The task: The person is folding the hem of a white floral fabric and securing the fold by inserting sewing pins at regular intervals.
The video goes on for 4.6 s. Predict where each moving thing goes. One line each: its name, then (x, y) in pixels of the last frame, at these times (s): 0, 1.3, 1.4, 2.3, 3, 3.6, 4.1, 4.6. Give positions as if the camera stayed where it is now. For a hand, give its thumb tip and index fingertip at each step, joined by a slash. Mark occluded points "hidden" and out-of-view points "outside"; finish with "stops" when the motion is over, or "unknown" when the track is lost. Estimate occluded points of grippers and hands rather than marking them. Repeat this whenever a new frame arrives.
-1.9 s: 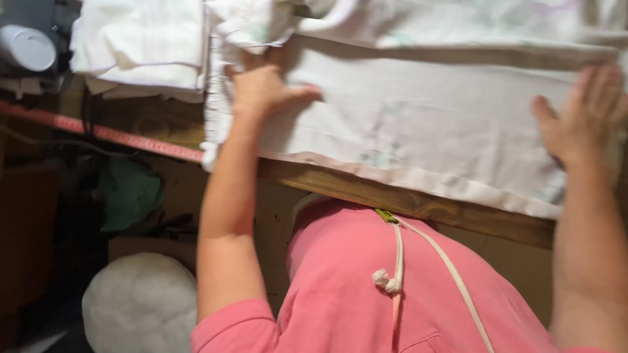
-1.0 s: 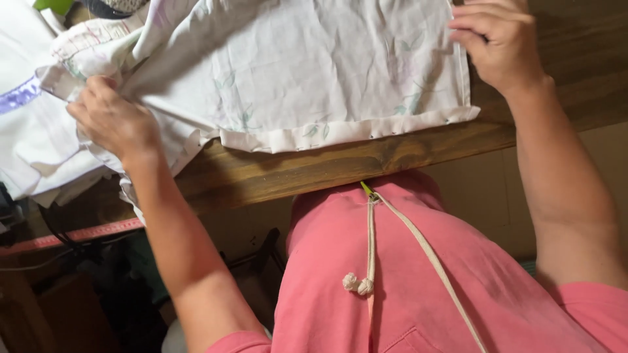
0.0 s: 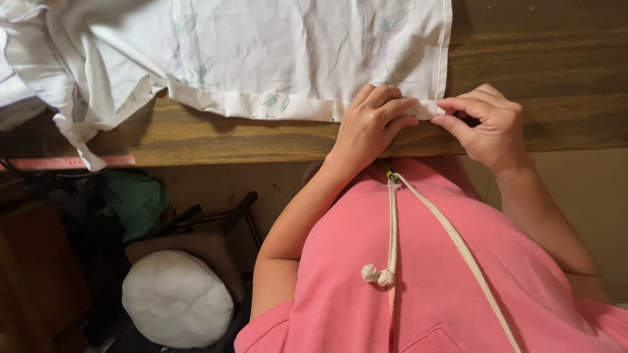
white floral fabric: (285, 51) (282, 52) (282, 52) (281, 56) (272, 26) (293, 27) (293, 8) (307, 29)
left hand: (415, 113)/(412, 102) (414, 106)/(397, 109) (411, 109)/(405, 111) (406, 111)/(394, 113) (407, 138)/(423, 117) (424, 138)/(426, 123) (447, 122)/(455, 119) (446, 156)/(464, 124)
right hand: (432, 114)/(440, 106) (430, 110)/(448, 119) (429, 110)/(449, 118) (434, 115)/(423, 119) (433, 110)/(435, 105) unknown

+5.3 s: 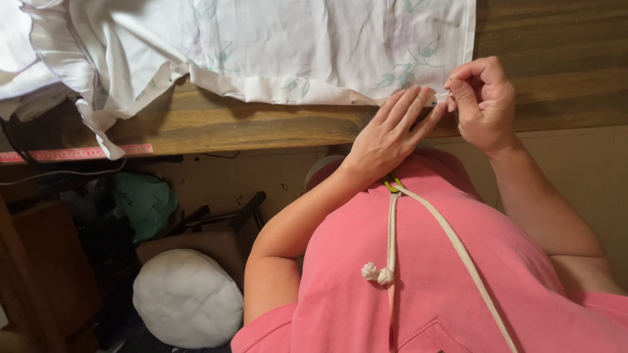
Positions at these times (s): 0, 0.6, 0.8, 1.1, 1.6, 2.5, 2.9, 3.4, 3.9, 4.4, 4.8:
white floral fabric: (304, 44) (303, 48) (303, 47) (304, 50) (305, 48) (302, 55) (304, 57) (306, 63) (308, 66) stops
left hand: (418, 121)/(445, 103) (408, 94)/(416, 92) (413, 98)/(415, 81) (389, 101)/(383, 90) (388, 104)/(382, 97) (396, 112)/(407, 99) (425, 138)/(425, 100) (433, 151)/(450, 101) stops
right hand: (453, 76)/(458, 80) (452, 77)/(457, 82) (461, 78)/(467, 79) (449, 93)/(437, 93) (427, 100)/(431, 96) (433, 93)/(435, 92) (447, 92)/(450, 90) (457, 78)/(456, 64) (446, 80)/(453, 75) (446, 82)/(449, 86) (444, 76)/(445, 84)

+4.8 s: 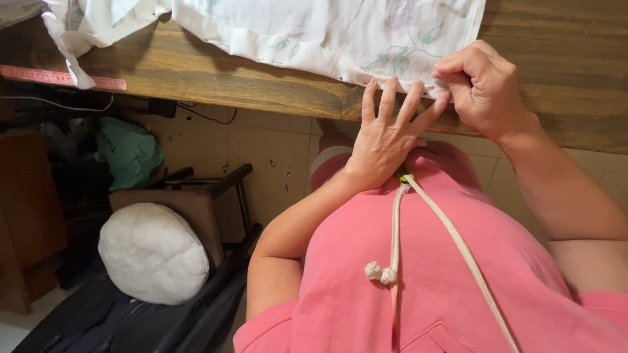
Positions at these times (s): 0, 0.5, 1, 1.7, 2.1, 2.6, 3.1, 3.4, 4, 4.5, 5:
white floral fabric: (306, 29) (311, 28) (323, 26) (382, 24) (381, 19) (387, 16) (393, 15) (394, 11) (373, 15) (308, 8) (307, 4)
sewing pin with teal head: (427, 92) (427, 92) (427, 92) (427, 92) (436, 77) (436, 80) (432, 93) hidden hidden hidden (414, 76)
left hand: (422, 142)/(447, 92) (420, 109)/(447, 94) (415, 111)/(450, 97) (451, 82)/(450, 90) (451, 85)/(448, 97) (447, 85)/(446, 94) (420, 87)/(433, 90) (426, 87)/(439, 91) (356, 68)/(353, 51) (338, 70)/(332, 71) (322, 68)/(322, 58)
right hand: (443, 65)/(442, 74) (442, 66)/(421, 71) (438, 72)/(424, 82) (427, 68)/(421, 66) (426, 66)/(423, 76) (428, 72)/(426, 77) (434, 99)/(431, 86) (420, 89)/(430, 85) (458, 76)/(450, 78) (417, 84)/(415, 83) (402, 93)/(408, 84)

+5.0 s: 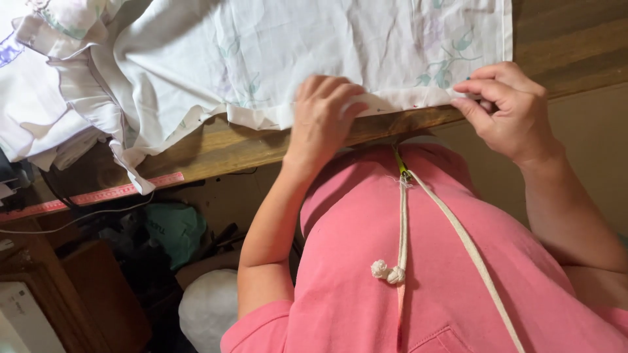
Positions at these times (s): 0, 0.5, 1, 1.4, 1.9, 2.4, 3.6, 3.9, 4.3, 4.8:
white floral fabric: (334, 51) (330, 51) (331, 52) (328, 55) (328, 57) (326, 59) (326, 58) (326, 60) (336, 60) (374, 46)
sewing pin with teal head: (468, 79) (461, 72) (457, 78) (457, 78) (478, 55) (464, 65) (486, 42) (474, 52) (405, 87) hidden
left hand: (366, 102)/(364, 94) (413, 107)/(405, 94) (413, 104)/(404, 105) (412, 98)/(402, 101) (408, 97)/(390, 103) (410, 97)/(390, 101) (418, 105)/(433, 93) (419, 110)/(432, 92) (416, 114)/(430, 94) (444, 110)/(438, 92)
right hand: (452, 97)/(457, 87) (446, 103)/(455, 84) (449, 98)/(453, 96) (453, 96)/(456, 92) (471, 73)/(477, 68) (451, 93)/(460, 85) (474, 62)/(483, 57) (480, 58)/(493, 47) (427, 83)/(428, 75) (416, 78)/(416, 76)

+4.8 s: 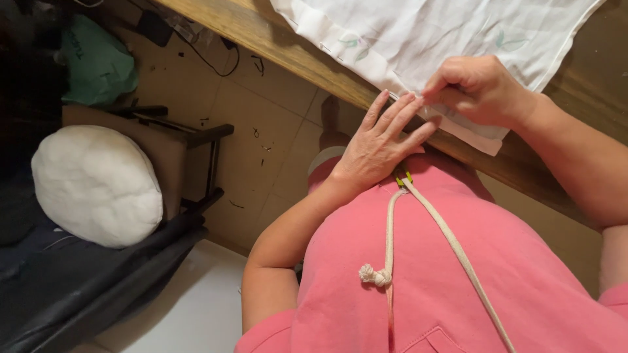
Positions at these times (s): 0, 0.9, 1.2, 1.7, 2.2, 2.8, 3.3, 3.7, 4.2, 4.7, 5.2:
white floral fabric: (422, 39) (429, 31) (432, 30) (437, 38) (436, 37) (424, 25) (385, 1) (379, 5) (378, 7) stops
left hand: (426, 139)/(435, 121) (426, 137)/(442, 115) (420, 130)/(440, 116) (423, 133)/(439, 123) (418, 131)/(434, 121) (379, 88)/(388, 69) (362, 95)/(367, 69) (358, 75)/(349, 74) (353, 63)/(338, 60) (341, 72)/(334, 60) (343, 58)/(326, 51)
right hand: (428, 97)/(430, 95) (423, 101)/(424, 100) (424, 105)/(424, 103) (439, 115)/(424, 102) (422, 111)/(421, 108) (451, 65)/(459, 60) (386, 101)/(396, 95) (394, 99)/(397, 95) (397, 95)/(404, 99) stops

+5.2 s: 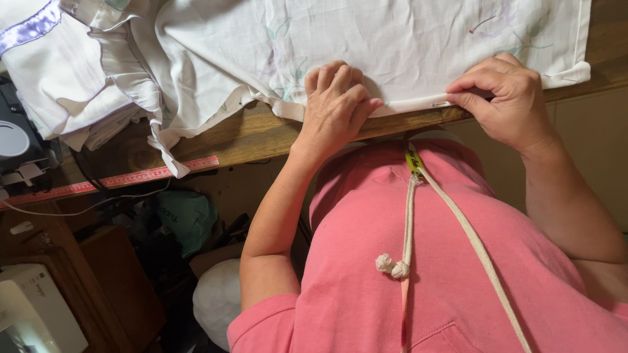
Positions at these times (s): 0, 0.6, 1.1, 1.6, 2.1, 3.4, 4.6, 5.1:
left hand: (381, 100)/(361, 104) (386, 112)/(406, 95) (416, 142)/(416, 98) (411, 120)/(418, 91) (404, 118)/(418, 93) (417, 135)/(409, 95) (412, 121)/(429, 99) (440, 128)/(427, 100)
right hand: (445, 91)/(452, 90) (460, 75)/(461, 75) (440, 139)/(462, 87) (407, 149)/(438, 85) (434, 104)/(444, 89) (422, 83)/(418, 83) (415, 89)/(419, 92) (424, 93)/(421, 98)

